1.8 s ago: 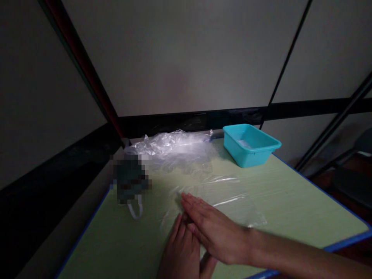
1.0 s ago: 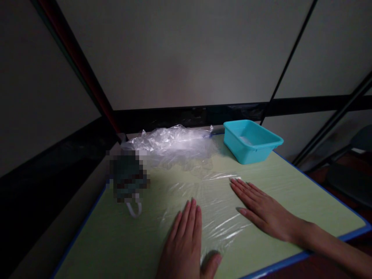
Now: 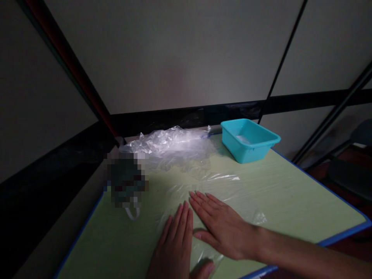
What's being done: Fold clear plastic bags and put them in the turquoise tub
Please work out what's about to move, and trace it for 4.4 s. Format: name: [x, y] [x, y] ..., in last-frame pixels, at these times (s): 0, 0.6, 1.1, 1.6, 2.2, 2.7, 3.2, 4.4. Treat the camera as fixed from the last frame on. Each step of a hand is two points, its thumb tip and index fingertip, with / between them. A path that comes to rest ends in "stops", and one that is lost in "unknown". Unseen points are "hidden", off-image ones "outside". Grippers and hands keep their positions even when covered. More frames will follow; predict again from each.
left hand: [204, 260]/[194, 213] [200, 259]/[194, 211] [208, 264]/[201, 211] [206, 220]/[199, 181] [206, 192]/[198, 172] [209, 194]/[198, 174] [208, 195]/[200, 173] [211, 195]/[199, 173]
right hand: [196, 238]/[190, 202] [235, 210]/[227, 184] [217, 201]/[212, 173] [192, 205]/[192, 178] [195, 203]/[192, 177] [227, 191]/[224, 170] [203, 199]/[201, 172] [218, 195]/[213, 169]

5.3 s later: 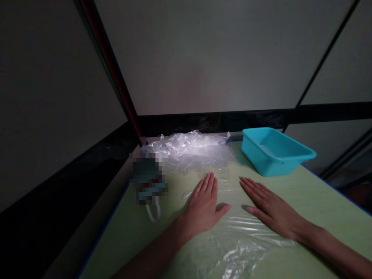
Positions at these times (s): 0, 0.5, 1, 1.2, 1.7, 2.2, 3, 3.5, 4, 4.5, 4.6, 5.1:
left hand: [229, 207]/[217, 179] [246, 251]/[233, 202] [238, 277]/[234, 229] outside/[230, 227] outside outside outside/[236, 250] [223, 278]/[237, 254] [208, 198]/[209, 187] [204, 190]/[203, 182] stops
right hand: [247, 210]/[240, 183] [243, 201]/[237, 178] [222, 268]/[213, 214] [247, 252]/[235, 209] [266, 242]/[252, 206] [266, 242]/[253, 211] outside/[240, 261] outside/[240, 259] [240, 189]/[235, 180] [233, 187]/[235, 184] [234, 186]/[235, 186] [237, 193]/[230, 185]

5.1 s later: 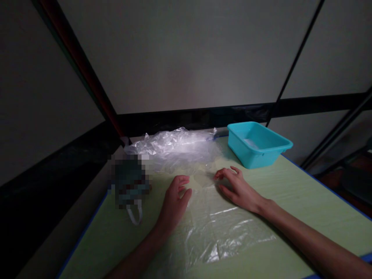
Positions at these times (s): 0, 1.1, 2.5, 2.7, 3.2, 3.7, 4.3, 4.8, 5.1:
clear plastic bag: [209, 215] [211, 220] [214, 228] [217, 229] [213, 218] [220, 218] [218, 225] [223, 226] [223, 226]
left hand: [190, 189]/[189, 181] [210, 216]/[210, 190] [202, 206]/[210, 188] [210, 218]/[218, 205] [238, 264]/[244, 258] [235, 267]/[248, 267] [191, 188]/[195, 182] [189, 188]/[207, 190] [192, 190]/[209, 196]
right hand: [223, 188]/[216, 181] [219, 219]/[209, 187] outside [240, 265]/[216, 248] [224, 190]/[214, 185] [220, 201]/[207, 189] [225, 181]/[217, 180] [225, 189]/[225, 205] [221, 198]/[222, 209]

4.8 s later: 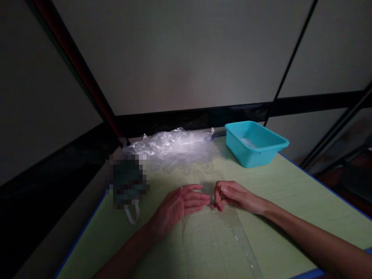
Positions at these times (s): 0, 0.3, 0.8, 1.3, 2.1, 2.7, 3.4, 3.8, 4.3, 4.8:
clear plastic bag: [214, 222] [213, 224] [207, 224] [209, 226] [210, 192] [205, 191] stops
left hand: [185, 187]/[203, 189] [188, 189]/[206, 195] [182, 186]/[202, 193] [187, 188]/[205, 197] [191, 192]/[204, 192] [188, 186]/[200, 183] [187, 186]/[196, 179] [184, 187]/[175, 167] [188, 200]/[195, 179] [206, 235]/[209, 198]
right hand: [221, 187]/[221, 203] [216, 196]/[218, 208] outside/[244, 272] outside [223, 168]/[218, 182] [220, 187]/[212, 197] [219, 184]/[213, 173] [223, 187]/[220, 170] [228, 190]/[220, 175] [220, 238]/[207, 192]

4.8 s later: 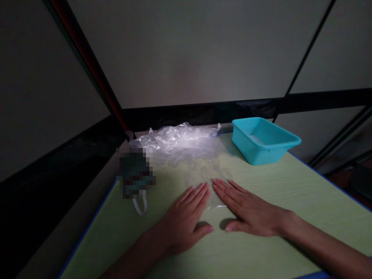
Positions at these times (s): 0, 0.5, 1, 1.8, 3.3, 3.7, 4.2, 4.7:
clear plastic bag: [210, 186] [211, 186] [210, 186] [210, 183] [212, 202] [206, 202] [208, 202] [212, 203]
left hand: [212, 229]/[215, 194] [205, 220]/[213, 191] [203, 213]/[210, 192] [203, 213]/[210, 192] [202, 204]/[198, 190] [182, 178]/[172, 170] [183, 181]/[182, 174] [216, 212]/[216, 185]
right hand: [226, 233]/[213, 188] [235, 213]/[227, 205] [235, 200]/[239, 206] [238, 197]/[232, 196] [226, 179]/[232, 180] [238, 211]/[247, 211] [214, 195]/[206, 173] [214, 196]/[207, 175]

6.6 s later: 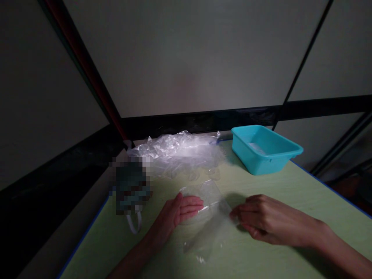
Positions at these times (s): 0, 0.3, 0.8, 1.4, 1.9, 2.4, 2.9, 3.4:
clear plastic bag: [207, 219] [207, 217] [207, 216] [200, 204] [197, 198] [196, 199] [193, 201] [190, 197]
left hand: [185, 191]/[200, 202] [183, 190]/[200, 201] [185, 192]/[199, 202] [179, 192]/[182, 202] [177, 192]/[177, 198] [178, 192]/[176, 198] [176, 193]/[174, 200] [226, 214]/[213, 184]
right hand: [241, 223]/[242, 231] [237, 223]/[234, 227] [231, 215]/[221, 215] [222, 195]/[218, 195] [220, 189]/[215, 179] [214, 191]/[208, 182] [206, 204]/[201, 182] [207, 206]/[199, 184]

